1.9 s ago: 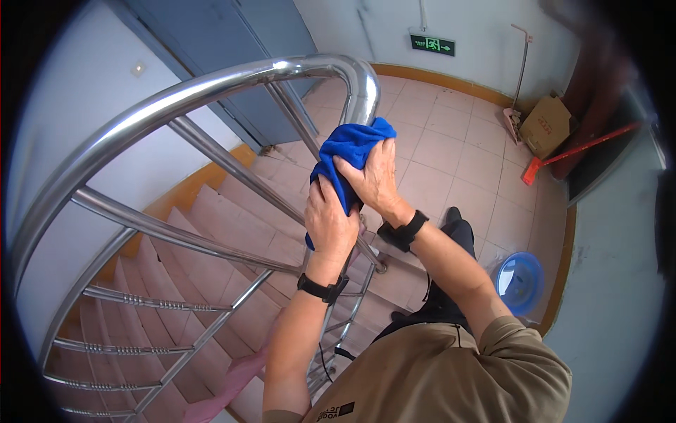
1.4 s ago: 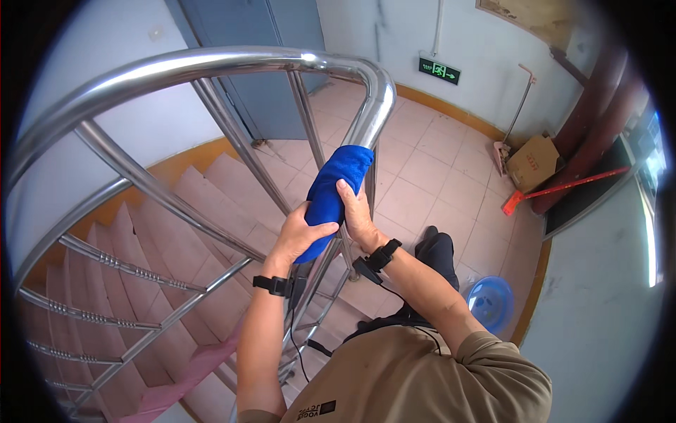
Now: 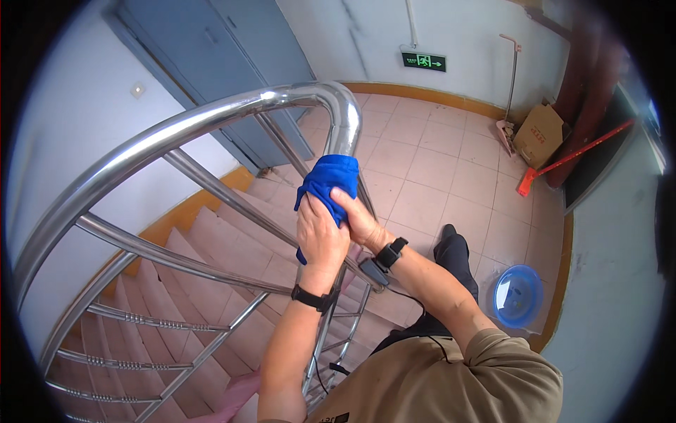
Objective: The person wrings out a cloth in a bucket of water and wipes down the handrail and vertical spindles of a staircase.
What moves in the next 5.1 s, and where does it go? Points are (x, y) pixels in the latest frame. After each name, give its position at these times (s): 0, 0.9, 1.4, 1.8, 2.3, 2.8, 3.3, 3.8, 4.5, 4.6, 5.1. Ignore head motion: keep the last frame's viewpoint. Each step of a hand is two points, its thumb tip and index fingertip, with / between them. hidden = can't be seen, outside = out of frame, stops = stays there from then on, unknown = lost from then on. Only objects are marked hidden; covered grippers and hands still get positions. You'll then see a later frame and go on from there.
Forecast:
blue cloth: (327, 188) (328, 204) (342, 158) (342, 134) (356, 135) (341, 121) (324, 104) (329, 135) (294, 181) (280, 177) (314, 205)
left hand: (338, 217)/(310, 191) (320, 296)/(288, 275) (322, 296)/(294, 279) (323, 295)/(296, 276) (329, 294)/(300, 275) (333, 280)/(301, 258) (333, 272)/(301, 260) (312, 282)/(278, 274) (306, 310)/(280, 312) (306, 320)/(272, 317) (258, 381)/(231, 379)
right hand: (332, 191)/(314, 188) (310, 198)/(320, 187) (329, 119)/(338, 110) (352, 88)/(333, 99) (340, 111)/(362, 87) (315, 78)/(325, 86) (302, 113)/(297, 110) (270, 119)/(261, 117) (270, 173)/(262, 167) (278, 181)/(269, 174) (309, 210)/(304, 205)

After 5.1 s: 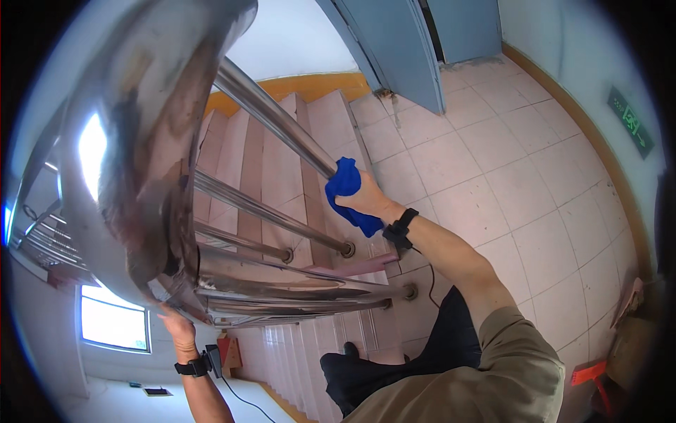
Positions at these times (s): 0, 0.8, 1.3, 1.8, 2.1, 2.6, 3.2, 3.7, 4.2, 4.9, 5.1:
blue cloth: (346, 192) (262, 145) (298, 164) (343, 207) (371, 218) (376, 225) (384, 231) (391, 238) (391, 239) (393, 241) (397, 243)
left hand: (172, 309)/(156, 292) (170, 295)/(168, 274) (167, 304)/(170, 294) (165, 303)/(160, 291) (163, 305)/(153, 293) (166, 308)/(152, 293) (161, 307)/(157, 296) (154, 319)/(146, 298) (151, 316)/(141, 298) (155, 321)/(140, 300) (163, 335)/(143, 301)
right hand: (332, 195)/(334, 183) (199, 90)/(206, 70) (277, 158)/(274, 145) (351, 207)/(345, 197) (358, 221)/(353, 211) (370, 231)/(370, 217) (380, 236)/(376, 221) (386, 241)/(387, 229) (384, 245)/(384, 232) (387, 242)/(388, 232) (391, 244)/(391, 236)

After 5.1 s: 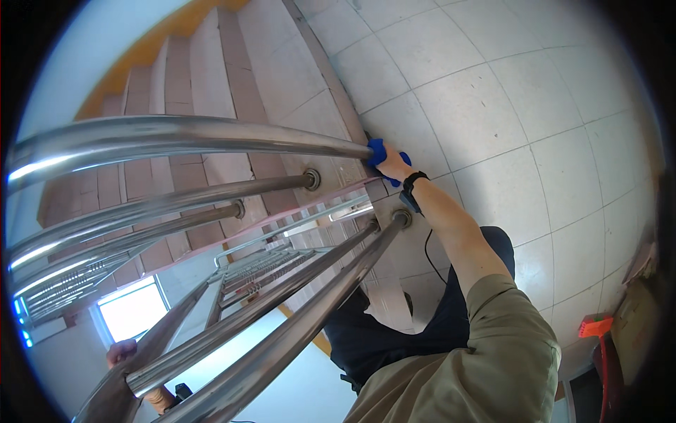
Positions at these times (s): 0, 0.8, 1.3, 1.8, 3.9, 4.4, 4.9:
blue cloth: (378, 154) (366, 147) (267, 133) (315, 138) (389, 220) (379, 232) (388, 216)
left hand: (147, 372)/(120, 342) (142, 377)/(125, 340) (139, 364)/(129, 337) (137, 354)/(128, 332) (108, 370)/(108, 351) (118, 365)/(118, 341) (132, 368)/(119, 339)
right hand: (370, 157)/(370, 145) (354, 160)/(355, 148) (243, 163)/(248, 122) (296, 136)/(295, 128) (384, 208)/(381, 212) (374, 220)/(385, 217) (381, 209)/(381, 216)

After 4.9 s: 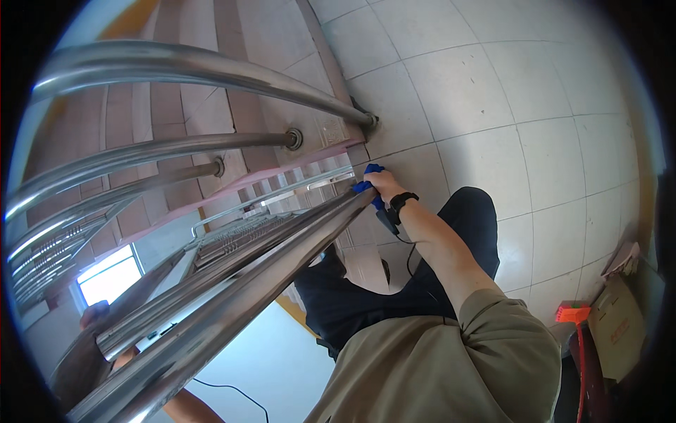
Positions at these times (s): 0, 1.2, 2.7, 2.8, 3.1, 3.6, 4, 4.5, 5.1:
blue cloth: (369, 184) (341, 203) (142, 336) (180, 327) (238, 262) (140, 305) (304, 228) (360, 196) (368, 189)
left hand: (106, 337)/(94, 307) (122, 295)/(118, 293) (88, 308)/(107, 287) (87, 310)/(108, 291) (84, 303)/(108, 298) (76, 332)/(89, 306) (87, 299)/(100, 282) (102, 310)/(116, 305) (100, 327)/(92, 300)
right hand: (362, 177)/(362, 183) (333, 233)/(327, 192) (125, 363)/(88, 283) (181, 361)/(123, 264) (241, 273)/(192, 240) (142, 328)/(87, 273) (311, 244)/(271, 193) (360, 212)/(342, 191) (368, 173)/(364, 174)

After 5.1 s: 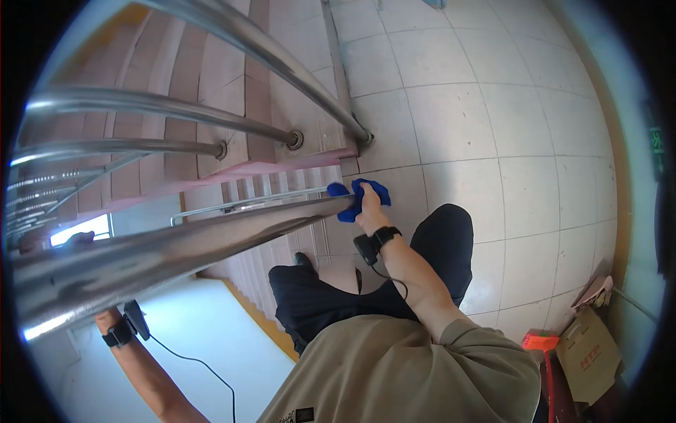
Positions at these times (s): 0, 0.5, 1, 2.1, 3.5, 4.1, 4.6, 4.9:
blue cloth: (356, 198) (361, 194) (346, 196) (345, 185) hidden (275, 205) (122, 200) (227, 174)
left hand: (72, 267)/(71, 240) (85, 282)/(74, 239) (93, 277)/(75, 238) (84, 224)/(93, 202) (107, 223)/(132, 209) (101, 228)/(123, 199) (96, 229)/(119, 197) (90, 207)/(112, 177)
right hand: (358, 183)/(354, 184) (370, 190)/(365, 184) (356, 189)/(346, 186) (368, 179)/(361, 181) (78, 293)/(37, 272) (234, 184)/(243, 149) (104, 209)/(88, 155) (184, 197)/(203, 146)

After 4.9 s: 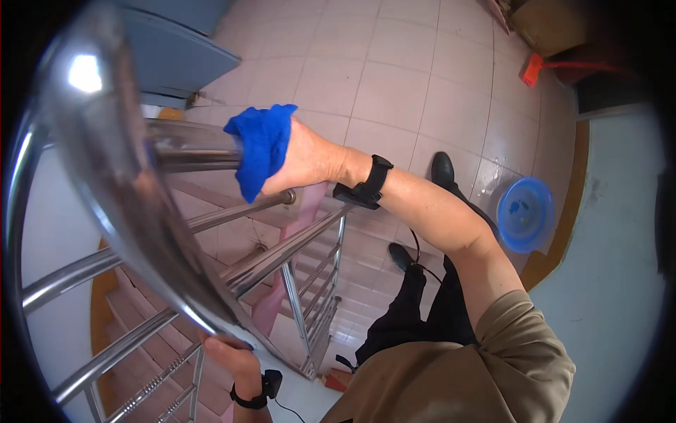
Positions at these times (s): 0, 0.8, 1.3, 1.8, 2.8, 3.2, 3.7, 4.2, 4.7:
blue cloth: (261, 145) (340, 166) (345, 171) (355, 170) (359, 167) (351, 169) (339, 163) (325, 150) (264, 100)
left hand: (209, 343)/(208, 318) (128, 356)/(128, 324) (128, 333)/(132, 306) (134, 331)/(138, 307) (150, 329)/(153, 307) (162, 331)/(165, 309) (173, 348)/(174, 323) (204, 359)/(193, 327) (219, 317)/(227, 296)
right hand: (255, 186)/(241, 149) (321, 188)/(323, 162) (343, 191)/(342, 177) (349, 182)/(349, 175) (354, 163)/(356, 163) (351, 165)/(348, 165) (337, 161)/(338, 167) (327, 145)/(311, 154) (240, 171)/(230, 130)

